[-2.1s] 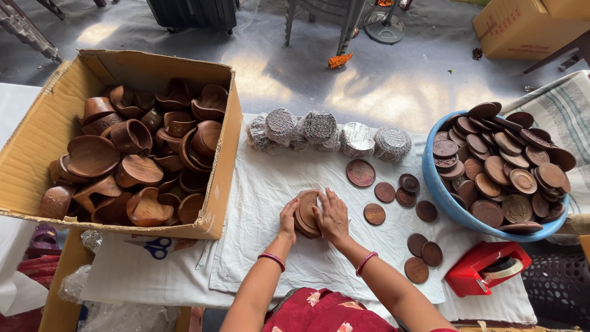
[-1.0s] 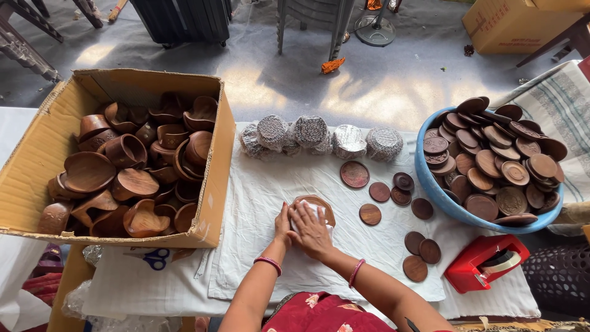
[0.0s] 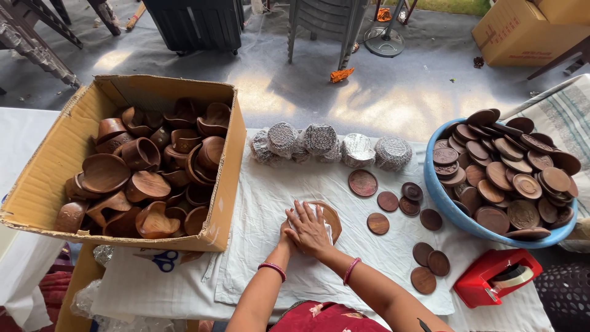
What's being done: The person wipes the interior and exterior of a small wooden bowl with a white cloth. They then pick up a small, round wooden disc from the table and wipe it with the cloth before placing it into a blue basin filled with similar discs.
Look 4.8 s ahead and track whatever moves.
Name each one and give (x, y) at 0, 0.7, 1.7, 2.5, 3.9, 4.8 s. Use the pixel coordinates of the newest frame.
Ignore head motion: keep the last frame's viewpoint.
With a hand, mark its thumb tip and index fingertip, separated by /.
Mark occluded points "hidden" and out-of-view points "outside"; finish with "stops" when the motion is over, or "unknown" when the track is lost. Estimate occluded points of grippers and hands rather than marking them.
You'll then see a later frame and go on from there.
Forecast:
small white cloth: (313, 222) (320, 221) (320, 222) (321, 223) (326, 213) (329, 210)
right hand: (286, 229)/(288, 208) (300, 230)/(307, 208) (295, 228)/(302, 205) (297, 235)/(304, 211) (291, 205)/(295, 204) (291, 207)/(296, 201)

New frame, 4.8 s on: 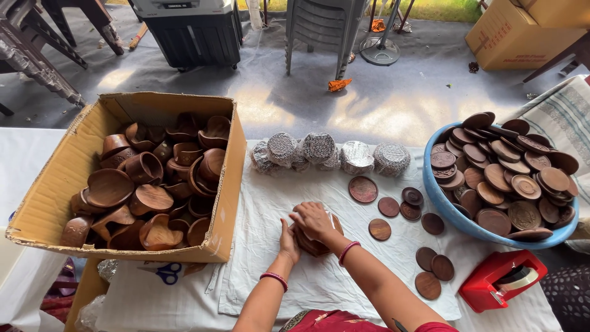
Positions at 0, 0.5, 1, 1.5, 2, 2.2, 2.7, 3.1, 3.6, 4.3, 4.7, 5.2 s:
faceted wooden bowl: (316, 235) (318, 230) (316, 235) (327, 232) (326, 244) (329, 244) (326, 213) (312, 231) (317, 238) (319, 230) (315, 237) (318, 225)
small white cloth: (327, 219) (323, 233) (331, 214) (328, 235) (349, 241) (355, 241) (327, 241) (324, 237) (323, 232) (322, 225) (307, 232) (322, 216)
left hand: (282, 218)/(304, 216) (292, 218)/(304, 217) (289, 218)/(305, 216) (291, 214)/(316, 217) (327, 220)/(331, 228) (305, 211)/(325, 220) (306, 216)/(304, 218) (295, 216)/(313, 218) (301, 219)/(311, 222) (298, 218)/(309, 219) (296, 219)/(309, 221) (300, 220)/(313, 218)
right hand: (290, 216)/(295, 211) (299, 248)/(306, 224) (301, 209)/(307, 206) (308, 248)/(306, 229) (327, 212)/(320, 216) (340, 209)/(328, 219) (351, 208)/(335, 204) (323, 205)/(333, 205) (313, 245)/(328, 246) (305, 237)/(323, 228) (305, 268)/(301, 250) (308, 255)/(315, 215)

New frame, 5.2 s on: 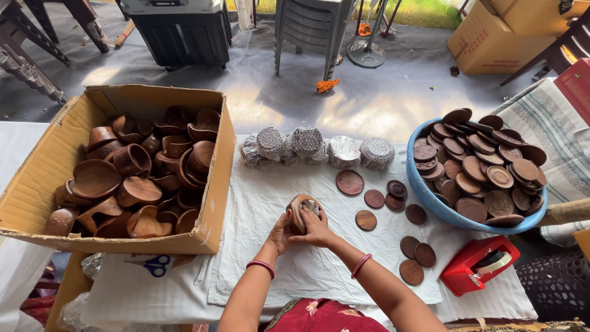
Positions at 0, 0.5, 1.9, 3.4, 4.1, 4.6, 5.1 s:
faceted wooden bowl: (305, 214) (308, 217) (300, 215) (302, 217) (303, 211) (308, 210) (274, 196)
small white cloth: (310, 207) (310, 206) (293, 213) (309, 213) (309, 208) (308, 233) (346, 194)
left hand: (288, 209)/(301, 208) (293, 207)/(300, 202) (284, 204)/(292, 207) (316, 196)/(311, 194) (311, 196)/(307, 189) (320, 207)/(317, 194) (284, 210)/(277, 195)
right hand: (296, 245)/(302, 206) (296, 242)/(299, 209) (297, 219)/(291, 210) (312, 218)/(308, 209) (301, 227)/(297, 215) (304, 223)/(300, 224) (355, 180)/(352, 177)

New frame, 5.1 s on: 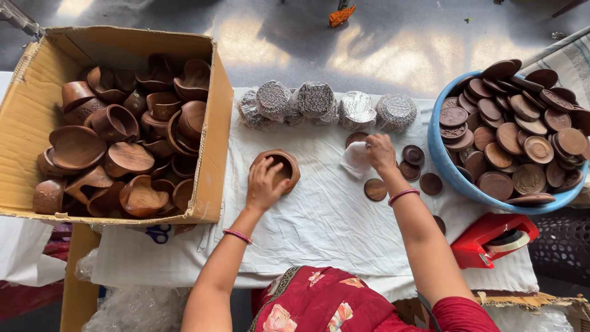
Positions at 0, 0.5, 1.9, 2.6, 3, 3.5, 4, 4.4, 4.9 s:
small white cloth: (356, 160) (334, 183) (310, 186) (306, 189) (325, 189) (328, 204) (322, 205) (314, 188) (322, 186)
reddish round wooden disc: (359, 144) hidden hidden (317, 191) (317, 192) (317, 195) stops
left hand: (287, 181)/(279, 164) (318, 217)/(317, 202) (300, 178)/(315, 178) (299, 178)/(314, 181) (305, 179)/(318, 178) (306, 181)/(318, 182) (308, 182)/(317, 183) (309, 183)/(317, 183) (311, 186)/(319, 184)
right hand: (368, 146)/(365, 141) (335, 197)/(337, 168) (312, 192)/(308, 176) (310, 194)/(304, 184) (330, 190)/(324, 178) (331, 210)/(323, 198) (324, 214)/(316, 200) (319, 190)/(315, 174) (327, 191)/(323, 178)

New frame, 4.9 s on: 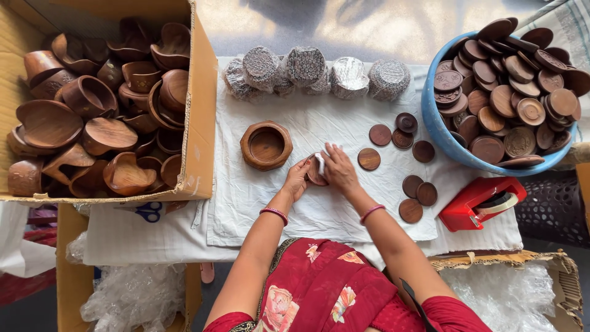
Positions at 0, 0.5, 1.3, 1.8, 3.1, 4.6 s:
small white cloth: (321, 160) (332, 173) (321, 162) (334, 165) (321, 163) (327, 177)
right hand: (326, 166)/(321, 152) (336, 181)/(329, 168) (323, 164)/(322, 151) (331, 170)/(331, 158) (320, 164)/(321, 149) (325, 189)/(322, 173)

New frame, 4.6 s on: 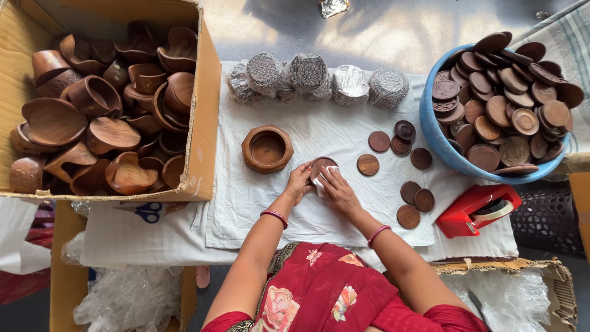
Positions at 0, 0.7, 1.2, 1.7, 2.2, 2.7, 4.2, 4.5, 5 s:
small white cloth: (324, 178) (333, 169) (325, 177) (339, 170) (331, 164) (326, 162) (315, 186) (335, 175) (341, 176)
reddish round wooden disc: (324, 172) (321, 178) (325, 182) (323, 158) (324, 180) (319, 173) (316, 178) (320, 182) (321, 183)
left hand: (310, 166)/(316, 162) (311, 174)/(320, 164) (316, 179)/(316, 170) (318, 162)/(316, 162) (309, 161)/(337, 156) (301, 157)/(328, 149) (296, 157)/(316, 149) (289, 164)/(327, 152) (288, 165)/(329, 154)
right hand: (322, 189)/(320, 174) (328, 163)/(330, 157) (327, 177)/(325, 168) (339, 161)/(336, 156) (332, 164)/(334, 143) (325, 168)/(326, 146) (307, 204)/(307, 188) (322, 197)/(325, 169) (330, 194)/(330, 172)

